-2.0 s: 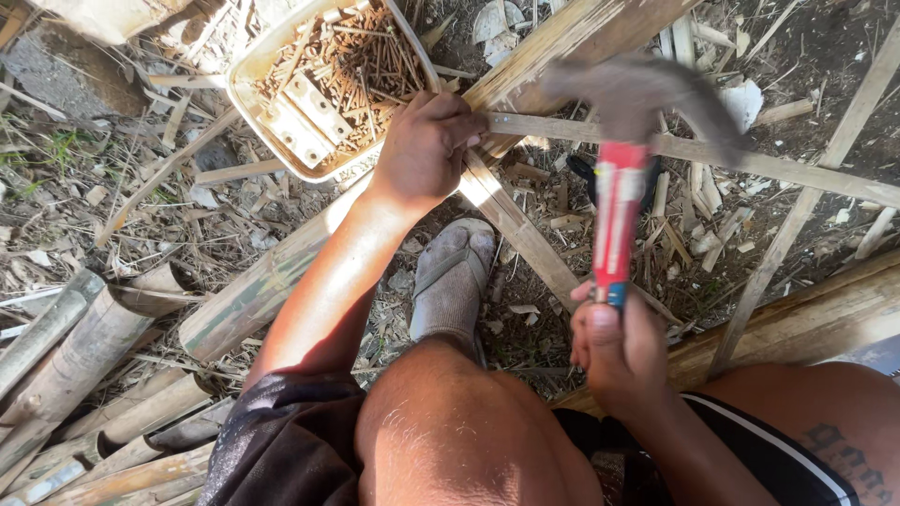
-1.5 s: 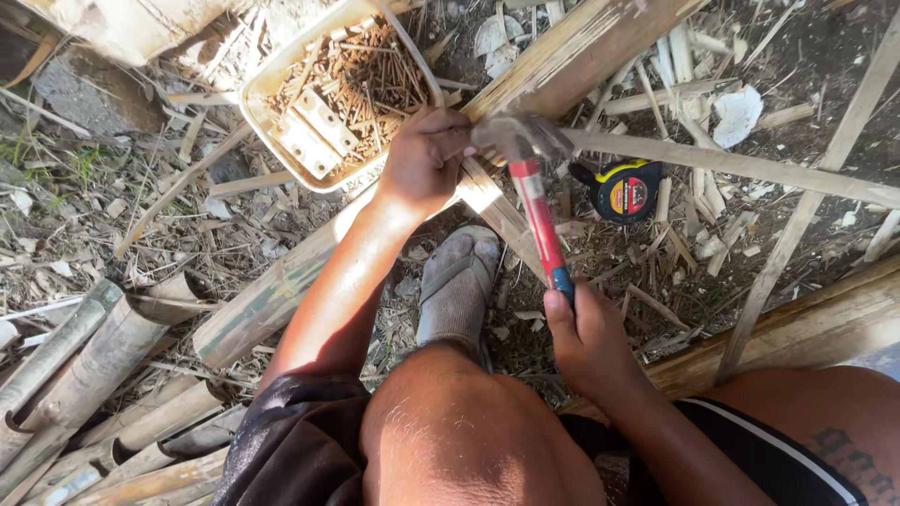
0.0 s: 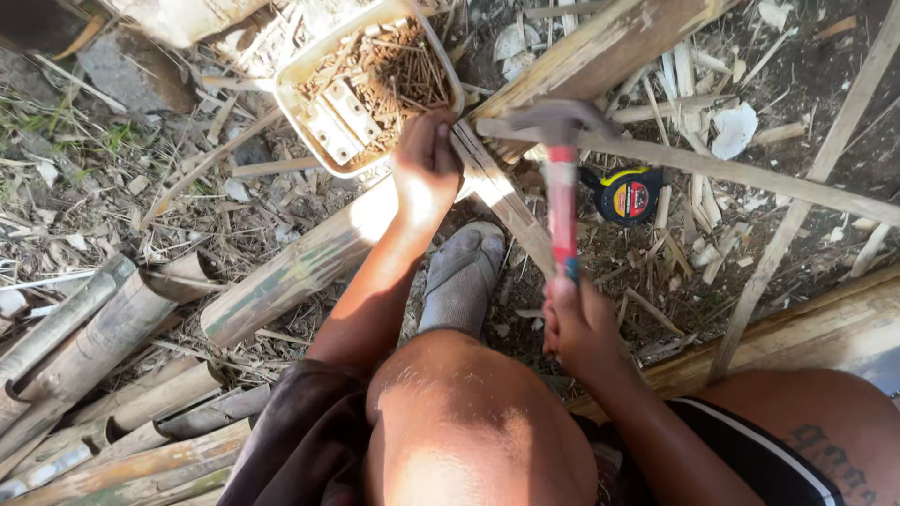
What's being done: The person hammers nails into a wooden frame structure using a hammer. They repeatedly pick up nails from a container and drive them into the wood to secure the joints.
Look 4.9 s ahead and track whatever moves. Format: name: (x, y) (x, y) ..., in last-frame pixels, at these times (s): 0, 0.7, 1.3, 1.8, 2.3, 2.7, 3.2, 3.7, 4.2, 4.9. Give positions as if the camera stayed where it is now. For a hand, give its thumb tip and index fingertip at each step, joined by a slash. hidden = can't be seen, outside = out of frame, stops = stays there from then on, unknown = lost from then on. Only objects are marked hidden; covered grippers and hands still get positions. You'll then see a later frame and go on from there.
claw hammer with red handle: (562, 197) (583, 203) (657, 188) (575, 199) (709, 181) (693, 262) (533, 217) (549, 193) (602, 219) (550, 208)
left hand: (440, 127)/(452, 119) (443, 129)/(454, 118) (487, 218)/(442, 130) (483, 211)/(443, 131) (478, 211)/(440, 133) (475, 207)/(441, 133) (477, 209)/(441, 134) (474, 209)/(440, 130) (477, 209)/(439, 131) (470, 209)/(432, 134)
right hand: (568, 293)/(554, 306) (573, 284)/(561, 297) (640, 254)/(604, 272) (602, 269)/(579, 294) (597, 292)/(579, 296) (579, 301)/(578, 296) (562, 293)/(572, 288) (579, 275)/(571, 298) (568, 299)/(565, 288) (559, 281)/(567, 277)

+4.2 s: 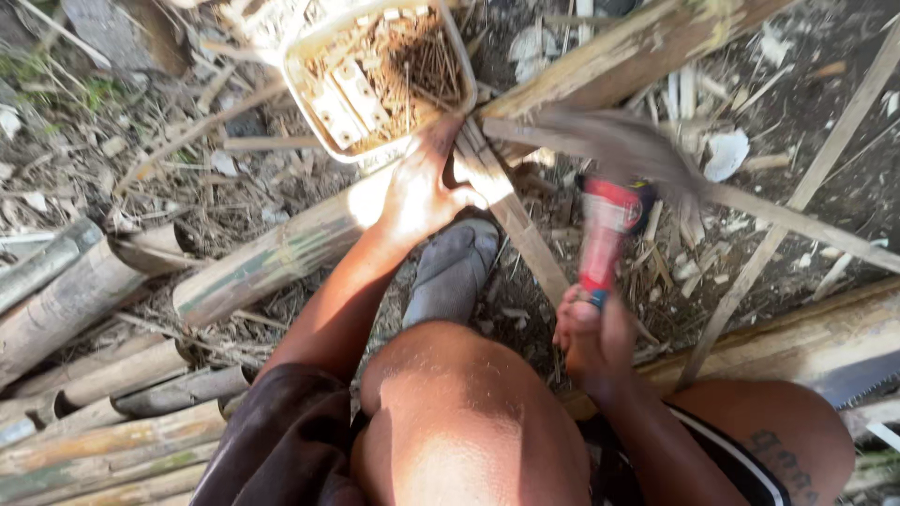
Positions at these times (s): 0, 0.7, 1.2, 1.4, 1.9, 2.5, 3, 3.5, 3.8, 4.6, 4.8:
claw hammer with red handle: (607, 218) (555, 203) (559, 199) (540, 190) (557, 197) (553, 197) (552, 199) (552, 198) (550, 198) stops
left hand: (482, 197)/(455, 113) (477, 196)/(451, 115) (386, 85)/(385, 75) (410, 79)/(413, 64) (425, 70)/(428, 61) (413, 69)/(396, 44) (358, 79)/(367, 53) (399, 114)/(406, 94) (391, 62)/(393, 53) (430, 86)/(423, 82) (423, 87)/(417, 80)
right hand: (569, 292)/(562, 283) (558, 275)/(563, 273) (554, 281)/(556, 294) (541, 272)/(544, 288) (553, 272)/(554, 289) (553, 274)/(555, 286) (552, 276)/(554, 288) (551, 270)/(553, 282) stops

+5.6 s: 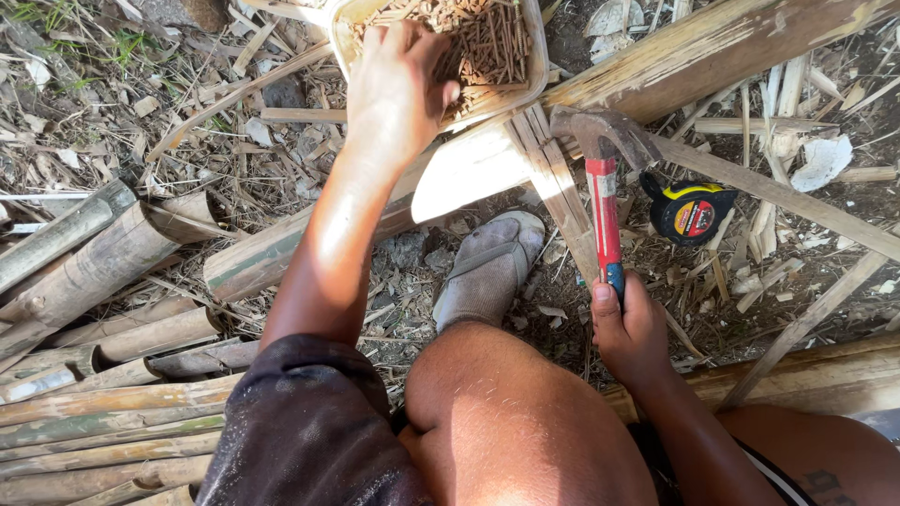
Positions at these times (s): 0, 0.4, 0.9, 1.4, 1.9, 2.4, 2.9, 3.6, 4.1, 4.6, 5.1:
claw hammer with red handle: (603, 200) (606, 202) (604, 197) (609, 200) (629, 194) (617, 194) stops
rusty metal hinge: (384, 62) (384, 62) (384, 62) (384, 62) (384, 62) (384, 62) (384, 62) (427, 60) (398, 77) (391, 25) (510, 49)
left hand: (442, 77)/(437, 45) (448, 66)/(441, 61) (448, 80)/(450, 73) (448, 72)/(451, 69) (452, 87)/(457, 74) (449, 52)/(454, 44) (469, 84)/(469, 62) (432, 98)/(406, 13) (364, 57)/(380, 34) (348, 23)/(358, 27) (401, 64)/(393, 37)
right hand: (598, 286)/(597, 294) (600, 287)/(598, 293) (600, 284)/(597, 291) (603, 285)/(598, 290) (615, 278)/(606, 282) stops

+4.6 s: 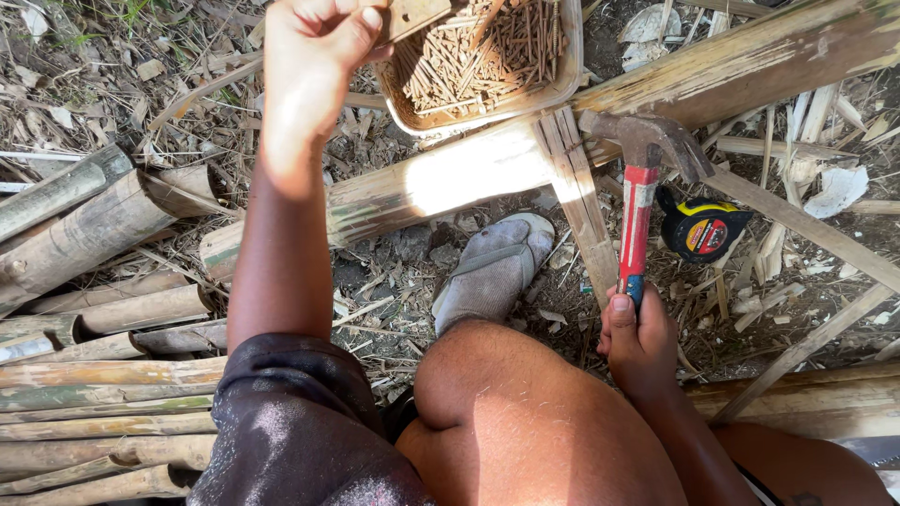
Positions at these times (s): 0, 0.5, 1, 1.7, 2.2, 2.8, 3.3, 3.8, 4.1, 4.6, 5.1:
rusty metal hinge: (412, 17) (529, 54) stops
left hand: (368, 11)/(378, 17) (419, 59)/(414, 30) (436, 69)/(432, 36) (424, 55)/(413, 30) (436, 77)/(424, 67) (423, 61)/(422, 65) (404, 56)/(402, 40) (464, 70)/(459, 55) (434, 47)/(436, 24) (466, 70)/(454, 60) (456, 77)/(456, 84)

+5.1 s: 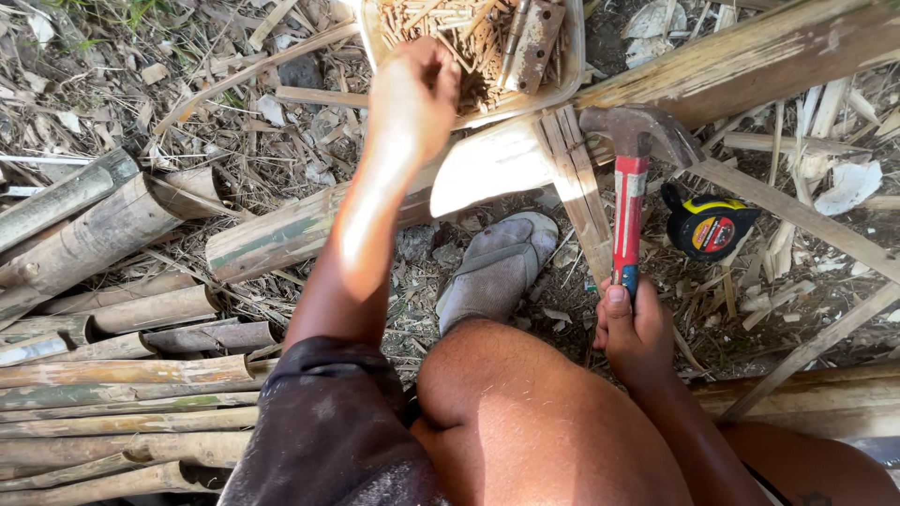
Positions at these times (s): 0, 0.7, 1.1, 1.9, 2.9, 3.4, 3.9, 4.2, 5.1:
claw hammer with red handle: (629, 197) (630, 191) (630, 197) (631, 206) (637, 223) (635, 227) (634, 221) (640, 220) (665, 255)
small rusty nail: hidden (521, 152) (514, 149) (494, 148) (536, 135) (574, 129) (555, 111) (562, 116) (578, 133)
left hand: (451, 71)/(451, 78) (515, 151)/(524, 144) (508, 153)/(512, 141) (489, 152)/(495, 139) (516, 152)/(523, 141) (555, 133)/(566, 135) (546, 123)/(563, 119) (546, 124)/(560, 118) (555, 135)/(570, 136)
right hand: (614, 288)/(604, 290) (610, 278)/(598, 281) (607, 285)/(599, 287) (616, 296)/(627, 297) (612, 310)/(608, 309) (613, 308)/(605, 307) (614, 305)/(605, 303) (619, 304)/(609, 304) (631, 345)/(618, 328)

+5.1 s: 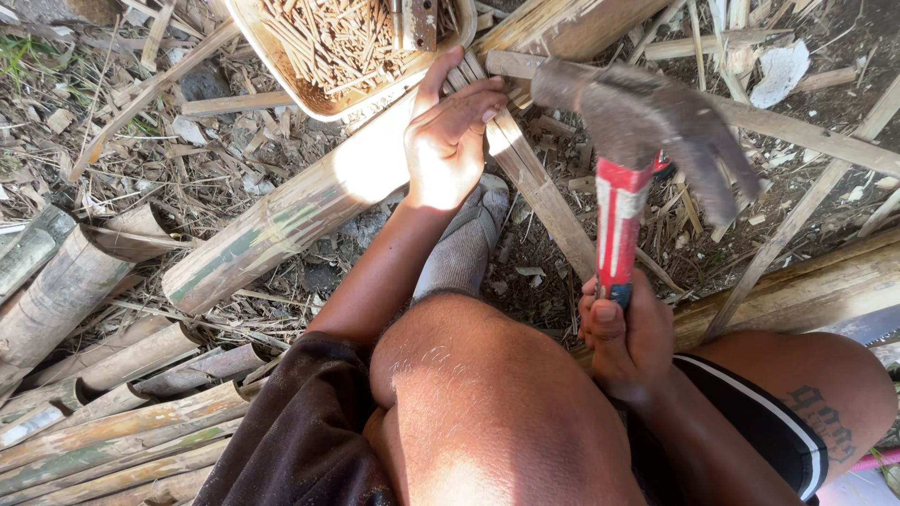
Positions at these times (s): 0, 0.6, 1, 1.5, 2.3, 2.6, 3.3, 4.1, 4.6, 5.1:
claw hammer with red handle: (619, 200) (603, 178) (590, 179) (606, 184) (582, 160) (558, 156) (617, 188) (557, 155) (655, 161) (661, 207)
left hand: (481, 106)/(497, 103) (485, 102)/(497, 94) (487, 106)/(499, 99) (476, 101)/(494, 93) (463, 101)/(488, 80) (459, 61)/(468, 46) (453, 63)/(465, 51) (456, 60)/(466, 44) stops
right hand: (603, 300)/(592, 285) (596, 280)/(586, 279) (588, 282)/(579, 277) (597, 299)/(587, 282) (590, 273)/(593, 272) (586, 269)/(595, 270) (594, 287)/(592, 276) (580, 260)/(577, 259) (614, 261)/(609, 261) (592, 264)/(604, 268)

